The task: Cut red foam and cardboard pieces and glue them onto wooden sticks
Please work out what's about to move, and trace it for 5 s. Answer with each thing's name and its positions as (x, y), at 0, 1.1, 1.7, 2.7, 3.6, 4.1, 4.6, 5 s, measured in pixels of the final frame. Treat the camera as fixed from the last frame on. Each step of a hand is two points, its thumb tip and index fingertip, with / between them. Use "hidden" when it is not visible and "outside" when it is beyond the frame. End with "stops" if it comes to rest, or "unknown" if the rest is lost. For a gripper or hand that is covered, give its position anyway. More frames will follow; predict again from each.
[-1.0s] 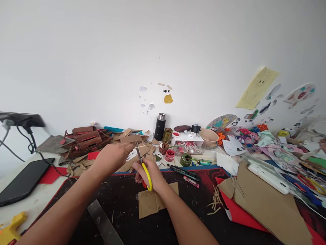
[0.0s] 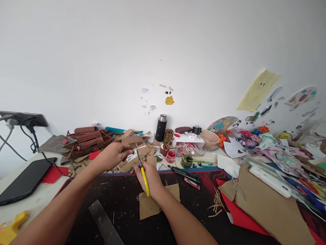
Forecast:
left hand: (134, 149)/(135, 153) (127, 154)/(131, 154) (133, 153)/(134, 154) (138, 150)/(138, 155) (131, 144)/(137, 140) stops

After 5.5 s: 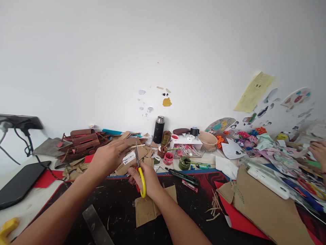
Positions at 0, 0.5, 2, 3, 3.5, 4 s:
long thin wooden stick: (134, 146) (135, 147) (133, 150) (134, 152) (134, 152) (130, 154)
left hand: (127, 148)/(135, 143) (127, 148)/(132, 148) (133, 150)/(130, 154) (129, 153)/(129, 155) (130, 154)/(129, 157) (130, 156)/(126, 163)

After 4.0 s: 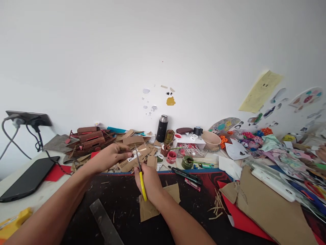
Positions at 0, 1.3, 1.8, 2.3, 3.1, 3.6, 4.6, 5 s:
left hand: (135, 153)/(131, 160) (133, 146)/(135, 143) (132, 150)/(134, 148) (134, 150)/(132, 154) (136, 148)/(133, 155) (133, 150)/(137, 146) (134, 150)/(135, 152) (136, 149)/(137, 152)

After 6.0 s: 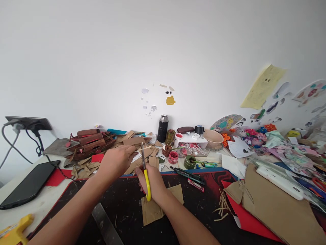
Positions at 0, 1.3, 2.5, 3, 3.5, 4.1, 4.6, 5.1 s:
right hand: (132, 168)/(136, 173) (132, 169)/(136, 171) (135, 171)/(136, 174) (136, 170)/(136, 173) (136, 170)/(136, 171) (129, 173)/(134, 173) (128, 172)/(134, 175) (129, 174)/(134, 175)

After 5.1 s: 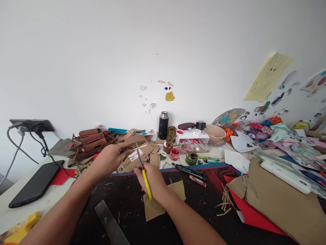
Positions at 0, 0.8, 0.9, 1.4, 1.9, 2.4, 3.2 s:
scissors with yellow and red handles: (143, 170) (133, 182) (129, 190) (126, 195) (126, 190) (125, 192) (124, 198)
long thin wooden stick: (135, 148) (114, 130) (118, 131) (138, 150) (140, 151) (140, 153) (141, 154)
left hand: (133, 149)/(132, 154) (112, 133)/(112, 135) (115, 135)/(115, 136) (135, 150)/(134, 150) (136, 152)/(135, 154) stops
right hand: (131, 172)/(136, 172) (123, 187)/(133, 179) (118, 197)/(129, 184) (124, 202)/(126, 188) (127, 195)/(125, 186) (125, 198)/(126, 191) (122, 194)/(125, 186)

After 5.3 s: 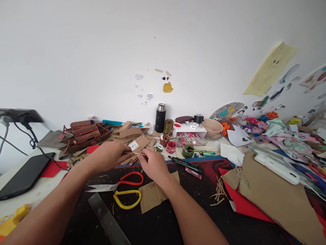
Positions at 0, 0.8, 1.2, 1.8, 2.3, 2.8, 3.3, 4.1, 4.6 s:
long thin wooden stick: (131, 152) (132, 153) (133, 152) (129, 141) (119, 154) (109, 172) (111, 176) stops
short wooden stick piece: hidden hidden hidden (128, 164) (139, 154) (135, 158) (130, 162) (130, 159) (131, 156)
left hand: (135, 153)/(131, 158) (134, 155)/(131, 156) (135, 154)/(129, 156) (129, 143)/(132, 142) (124, 154)/(122, 157) (128, 158)/(126, 154) (131, 158)/(127, 163) (132, 157)/(127, 161) (132, 159)/(132, 161)
right hand: (138, 154)/(139, 158) (138, 154)/(141, 159) (140, 154)/(141, 158) (126, 165)/(131, 172) (136, 154)/(138, 163) (132, 157)/(135, 168) (127, 164)/(129, 166) (131, 159)/(131, 164) (134, 156)/(132, 163)

